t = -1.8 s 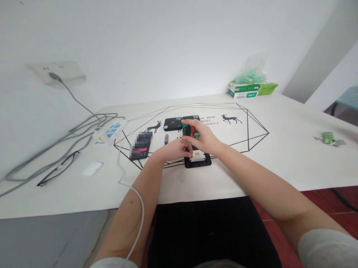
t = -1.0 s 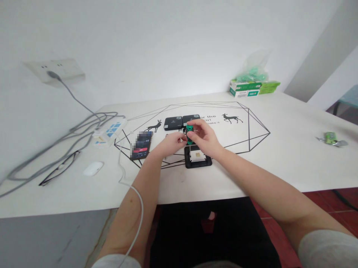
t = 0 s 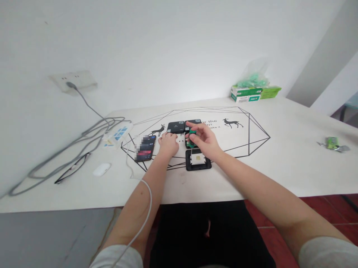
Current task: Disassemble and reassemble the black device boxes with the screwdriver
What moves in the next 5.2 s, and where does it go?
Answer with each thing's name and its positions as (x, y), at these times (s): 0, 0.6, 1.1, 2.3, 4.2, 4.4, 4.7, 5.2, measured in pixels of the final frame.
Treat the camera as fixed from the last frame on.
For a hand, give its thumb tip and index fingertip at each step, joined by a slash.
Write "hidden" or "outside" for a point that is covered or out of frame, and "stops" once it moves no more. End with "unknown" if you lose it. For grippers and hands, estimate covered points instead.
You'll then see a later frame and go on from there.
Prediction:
green and black screwdriver: (192, 138) (191, 138) (193, 137) (193, 141) (189, 141) (192, 135) (211, 118) (209, 121)
left hand: (174, 142)/(177, 138) (177, 144)/(181, 141) (177, 141)/(181, 143) (187, 138)/(186, 140) (191, 131)/(191, 136) (195, 134)/(192, 138) (196, 141)/(195, 146) (200, 144)/(196, 150)
right hand: (190, 136)/(192, 132) (190, 136)/(188, 129) (190, 135)/(196, 131) (188, 138)/(190, 133) (184, 142)/(185, 133) (189, 136)/(192, 122) (212, 114)/(221, 103) (208, 117)/(216, 108)

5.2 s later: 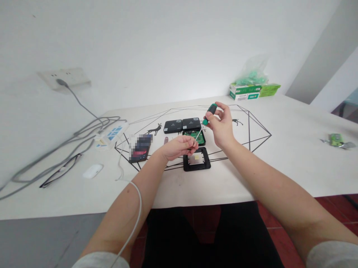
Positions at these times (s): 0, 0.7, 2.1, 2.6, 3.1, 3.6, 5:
green and black screwdriver: (208, 118) (201, 127) (198, 130) (206, 130) (201, 130) stops
left hand: (198, 142)/(195, 149) (200, 152)/(202, 154) (188, 124)/(186, 133) (177, 140)/(177, 137) (176, 141)/(180, 140) stops
right hand: (207, 113)/(215, 103) (193, 132)/(195, 120) (196, 130)/(192, 124) (193, 128)/(204, 122) (204, 125)/(199, 122) (204, 123)/(198, 121) (200, 125)/(200, 123)

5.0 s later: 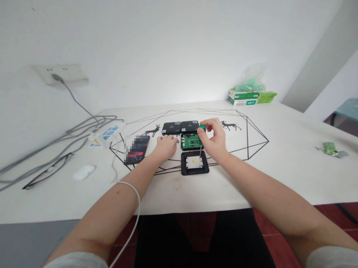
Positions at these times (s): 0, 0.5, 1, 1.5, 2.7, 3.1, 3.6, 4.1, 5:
green and black screwdriver: (202, 134) (202, 135) (202, 135) (203, 134) (202, 133) (203, 133) (201, 133) (202, 133) (209, 124)
left hand: (175, 144)/(177, 144) (174, 143)/(179, 143) (175, 142)/(175, 145) (175, 142)/(174, 145) (176, 142)/(175, 145) (175, 142)/(175, 145) (175, 142)/(175, 145) (176, 143)/(175, 145) (187, 143)/(188, 147)
right hand: (200, 129)/(200, 127) (193, 132)/(201, 128) (198, 129)/(198, 127) (195, 129)/(202, 126) (197, 128)/(201, 127) (195, 128)/(202, 126) (201, 128)/(202, 125) (197, 131)/(201, 126) (209, 120)/(221, 114)

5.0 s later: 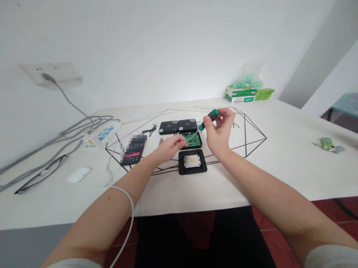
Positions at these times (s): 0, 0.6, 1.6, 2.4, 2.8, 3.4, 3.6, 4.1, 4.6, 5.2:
green and black screwdriver: (206, 122) (204, 124) (201, 135) (198, 141) (199, 139) (202, 134) (210, 128) (209, 128) (205, 128) (201, 134)
left hand: (185, 142)/(185, 146) (188, 146)/(188, 150) (199, 159)/(199, 163) (201, 164)/(202, 166) (202, 164)/(204, 166) (194, 149)/(196, 153) (194, 149)/(196, 154) (196, 152)/(196, 156) (197, 151)/(196, 155) (199, 162)/(200, 164)
right hand: (206, 118)/(218, 112) (201, 120)/(212, 114) (192, 133)/(196, 126) (199, 133)/(197, 133) (193, 136)/(196, 137) (203, 123)/(202, 117) (215, 117)/(216, 111) (216, 119)/(215, 115) (209, 122)/(214, 113) (193, 132)/(198, 126)

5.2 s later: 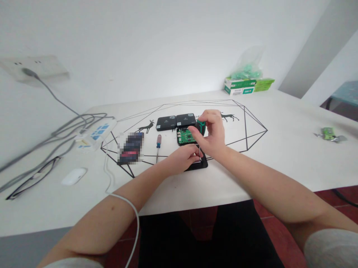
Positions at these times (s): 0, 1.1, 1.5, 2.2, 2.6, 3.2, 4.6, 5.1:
green and black screwdriver: (201, 130) (199, 135) (198, 137) (198, 136) (199, 136) (200, 137) (199, 134) (196, 138)
left hand: (199, 158)/(200, 160) (198, 159)/(204, 160) (185, 143)/(189, 145) (170, 138)/(173, 137) (173, 138)/(174, 139) (174, 139)/(174, 140) (175, 139)/(174, 140) (174, 140)/(172, 137)
right hand: (191, 127)/(197, 121) (190, 134)/(194, 129) (197, 132)/(191, 131) (196, 128)/(195, 125) (193, 129)/(194, 130) (195, 130)/(189, 130) (190, 130)/(193, 128) (191, 124)/(186, 126)

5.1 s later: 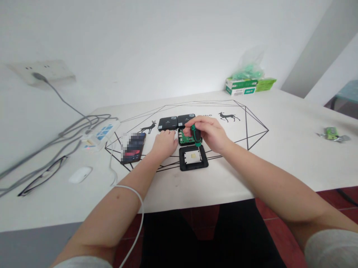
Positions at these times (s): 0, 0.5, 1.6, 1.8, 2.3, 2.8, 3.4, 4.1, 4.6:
right hand: (192, 124)/(187, 126) (189, 134)/(190, 125) (195, 127)/(194, 127) (199, 126)/(195, 124) (203, 123)/(200, 128) (202, 125)/(197, 127) (200, 125)/(199, 125) (195, 130)/(200, 125) (198, 127)/(198, 125)

